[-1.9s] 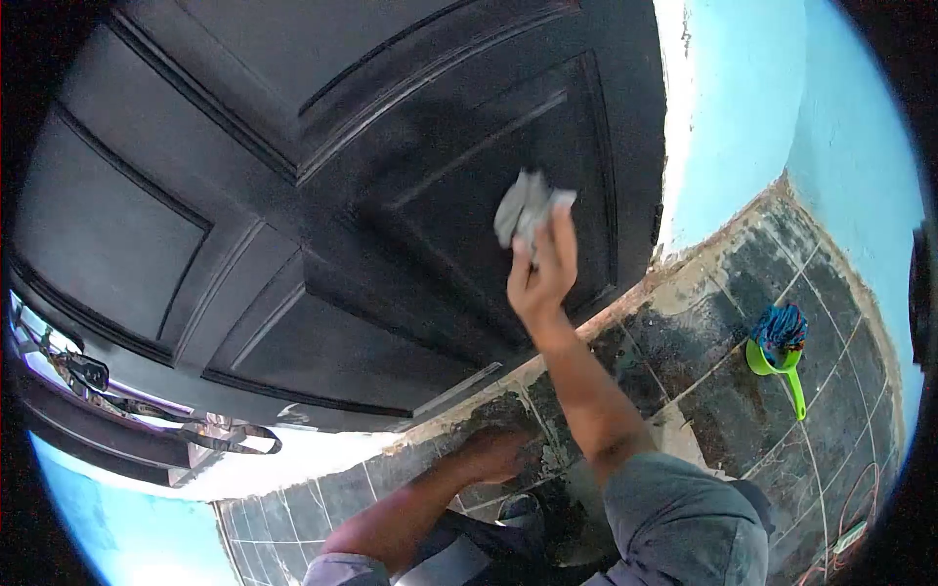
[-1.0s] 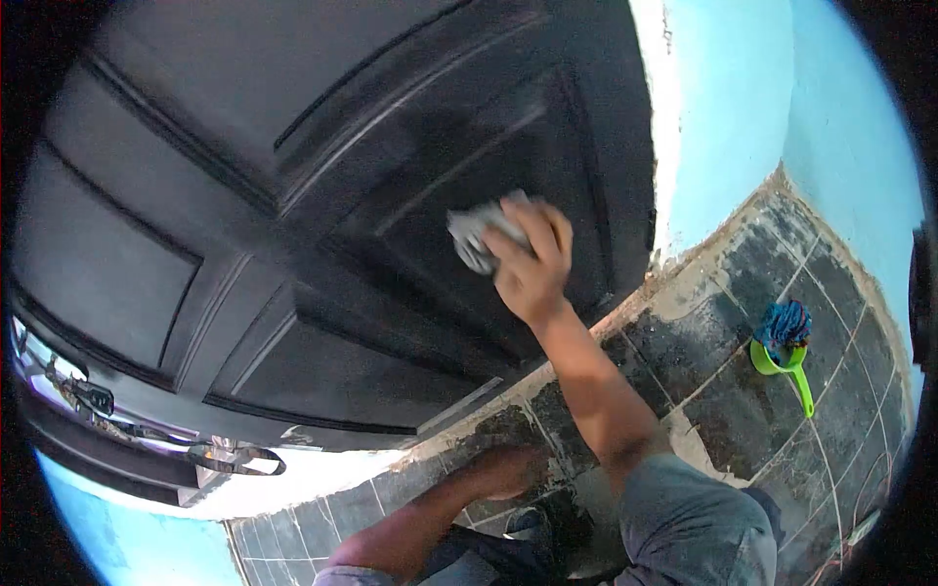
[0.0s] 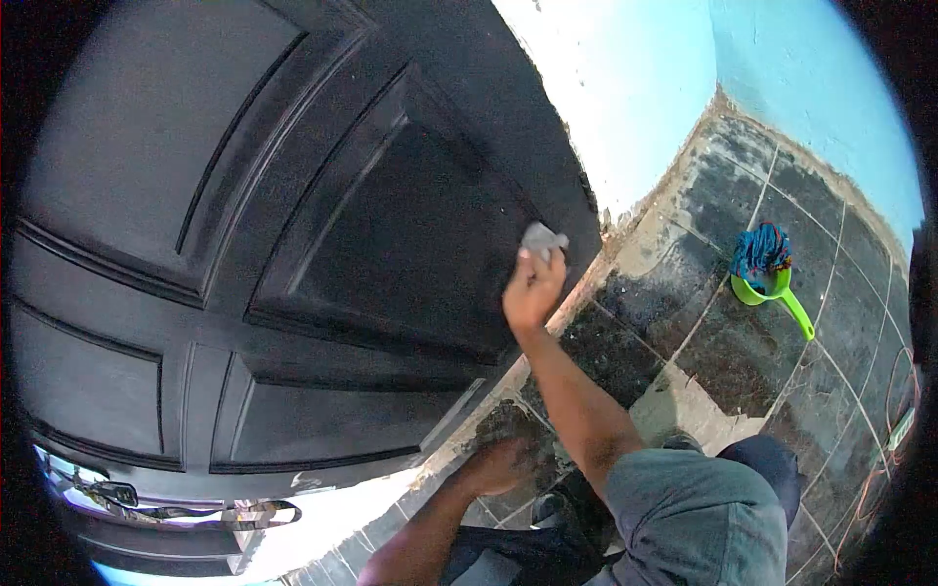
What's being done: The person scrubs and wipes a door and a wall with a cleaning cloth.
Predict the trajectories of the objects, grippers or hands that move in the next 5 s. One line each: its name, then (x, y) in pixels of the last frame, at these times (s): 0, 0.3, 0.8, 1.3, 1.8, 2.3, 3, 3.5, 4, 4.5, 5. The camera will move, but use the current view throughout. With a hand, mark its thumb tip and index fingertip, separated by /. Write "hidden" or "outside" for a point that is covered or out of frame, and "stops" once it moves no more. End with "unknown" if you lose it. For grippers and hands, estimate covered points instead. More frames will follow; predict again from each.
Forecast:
gray cleaning rag: (542, 243) (517, 207) (517, 201) (490, 176) (451, 173) (492, 224) (320, 258) (528, 365) (460, 434) (499, 473) (505, 472)
left hand: (534, 463)/(535, 442) (527, 468)/(527, 444) (528, 469)/(534, 441) (537, 469)/(535, 443) (538, 462)/(543, 438) (528, 475)/(534, 447) (535, 473)/(538, 452) (512, 464)/(509, 434) (466, 455)/(450, 410) (500, 478)/(504, 450) (508, 477)/(508, 451)
right hand: (519, 249)/(525, 245) (505, 226)/(512, 219) (510, 216)/(511, 212) (485, 186)/(489, 188) (466, 208)/(473, 177) (481, 254)/(488, 221) (365, 268)/(334, 238) (525, 364)/(528, 359) (451, 414)/(450, 422) (756, 214)/(764, 202) (763, 260)/(768, 254)

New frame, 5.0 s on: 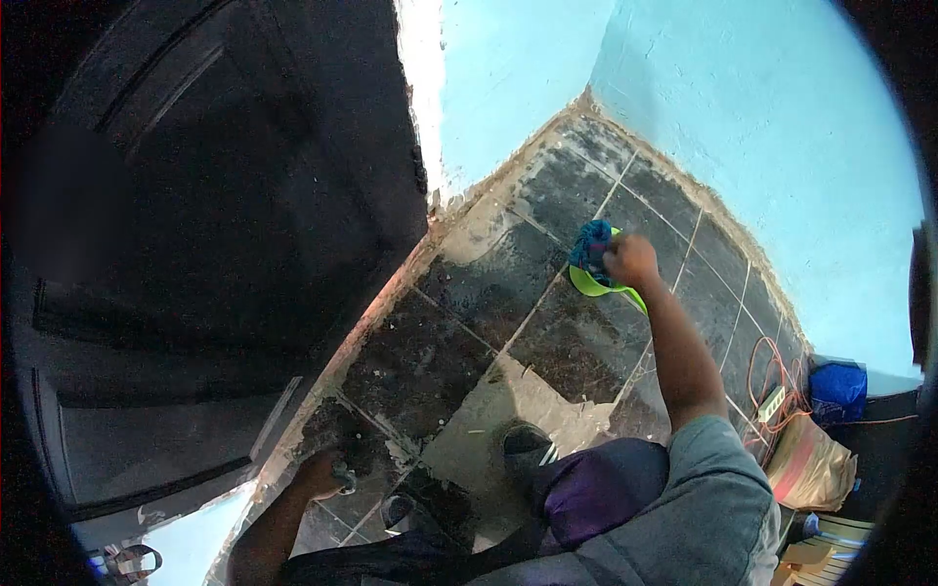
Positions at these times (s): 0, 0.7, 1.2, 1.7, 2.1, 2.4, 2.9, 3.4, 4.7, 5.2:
blue patterned cloth: (595, 249) (589, 246) (603, 249) (619, 253) (594, 255) (601, 258) (610, 261) (627, 254) (628, 248) (629, 243)
right hand: (610, 253)/(616, 248) (589, 252)/(595, 247) (591, 266)/(593, 261) (636, 234)/(638, 231) (592, 263)/(594, 252) (590, 266)/(593, 263) (613, 246)/(606, 249) (620, 254)/(618, 250) (622, 241)/(620, 233) (610, 235)/(614, 232)

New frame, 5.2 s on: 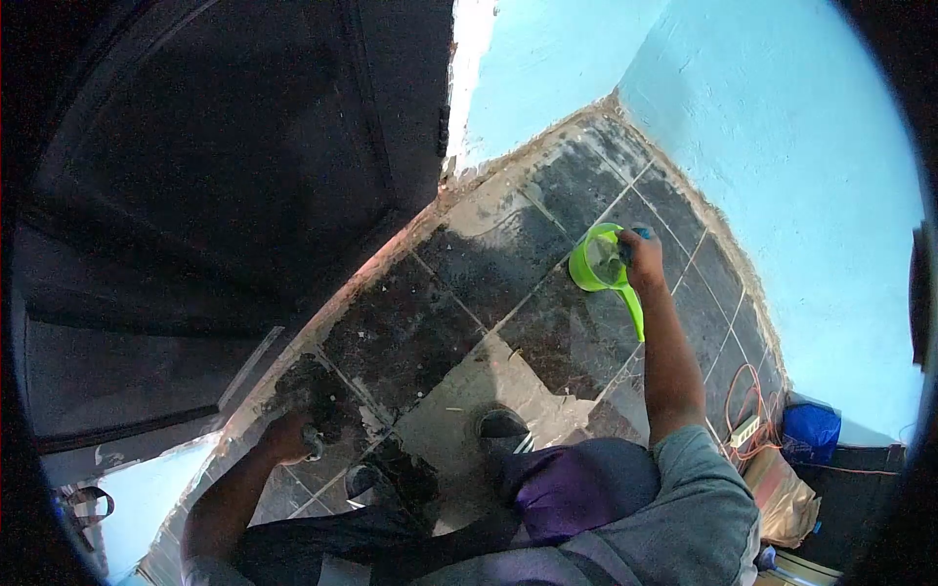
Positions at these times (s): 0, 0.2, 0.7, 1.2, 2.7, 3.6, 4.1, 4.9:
gray cleaning rag: (311, 441) (312, 440) (311, 440) (311, 439) (317, 400) (292, 396) (323, 466) (339, 457)
blue patterned cloth: (636, 243) (640, 241) (645, 233) (634, 241) hidden outside (302, 64) outside
left hand: (317, 453)/(312, 419) (315, 451)/(313, 421) (315, 451)/(312, 418) (311, 447)/(310, 420) (318, 412)/(314, 373) (293, 412)/(286, 367) (326, 491)/(326, 425) (340, 478)/(347, 425)
right hand: (620, 232)/(624, 229) (628, 229)/(633, 228) (636, 223)/(642, 223) (629, 250)/(636, 232) unknown

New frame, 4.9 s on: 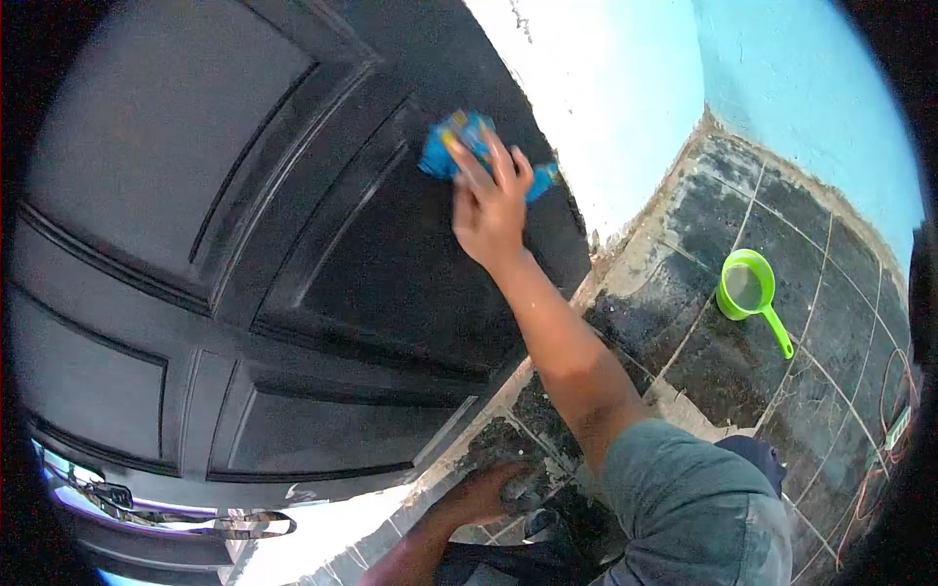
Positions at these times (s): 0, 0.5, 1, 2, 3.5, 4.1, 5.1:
gray cleaning rag: (520, 491) (523, 475) (524, 467) (529, 456) (522, 462) (524, 465) (525, 454)
blue patterned cloth: (469, 149) (524, 192) (545, 169) (550, 233) (561, 273) (554, 172) (586, 254)
left hand: (519, 507)/(530, 466) (518, 496)/(528, 454) (524, 486)/(528, 446) (532, 468)/(535, 433) (524, 480)/(531, 438) (522, 479)/(525, 440) (524, 467)/(529, 431)
right hand: (475, 185)/(463, 150) (493, 213)/(511, 187) (514, 181)/(545, 160) (535, 241)/(561, 223) (573, 257)/(554, 234) (535, 199)/(563, 173) (579, 264)/(587, 250)

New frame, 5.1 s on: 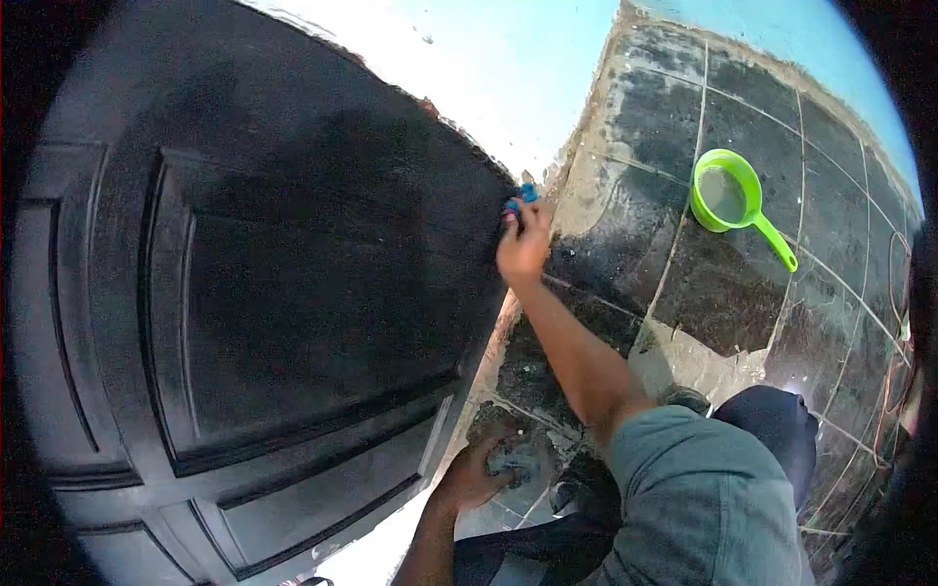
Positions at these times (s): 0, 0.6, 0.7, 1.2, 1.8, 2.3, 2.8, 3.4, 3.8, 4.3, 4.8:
gray cleaning rag: (516, 460) (517, 459) (515, 456) (513, 469) (501, 490) (498, 491) (493, 494) (496, 498) (494, 499) (499, 490) (500, 500)
blue patterned cloth: (520, 204) (534, 223) (521, 254) (483, 346) (476, 357) (470, 387) (475, 363) (509, 254) (512, 260) (235, 223) (377, 247)
left hand: (518, 475)/(513, 432) (523, 472)/(519, 429) (520, 470)/(516, 426) (518, 483)/(513, 440) (510, 506)/(497, 462) (502, 508)/(491, 464) (500, 511)/(488, 465) (501, 512)/(493, 468) stops
right hand: (516, 219)/(521, 199) (527, 233)/(533, 222) (519, 258)/(525, 247) (485, 325)/(499, 308) (479, 347)/(483, 342) (469, 368)/(479, 356) (474, 353)/(482, 341) (498, 265)/(506, 256) (509, 259)/(513, 252) (289, 241)/(241, 224) (378, 268)/(375, 239)

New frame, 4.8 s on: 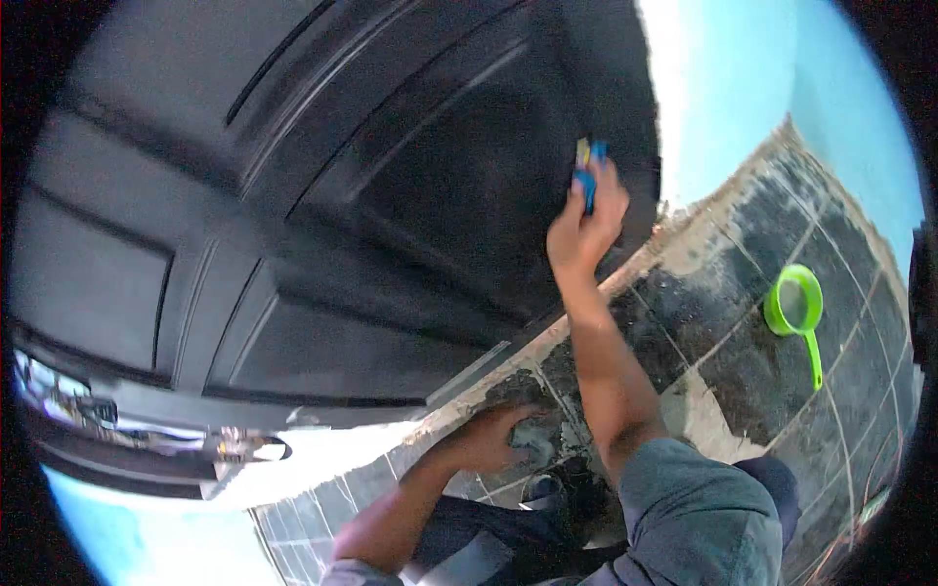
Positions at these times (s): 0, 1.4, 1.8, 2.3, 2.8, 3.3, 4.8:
gray cleaning rag: (532, 441) (527, 465) (526, 469) (522, 474) (516, 488) (508, 482) (508, 480)
blue patterned cloth: (589, 170) (379, 249) (492, 313) (281, 257) (452, 339) (461, 340) (557, 308)
left hand: (528, 456)/(544, 410) (517, 485)/(534, 441) (512, 490)/(532, 447) (504, 486)/(530, 449) (504, 498)/(526, 459) (488, 489)/(512, 458) (497, 492)/(524, 451)
right hand: (579, 185)/(591, 164) (377, 286)/(370, 261) (487, 323)/(490, 303) (311, 310)/(277, 297) (456, 334)/(437, 327) (465, 341)/(444, 338) (547, 307)/(565, 302)

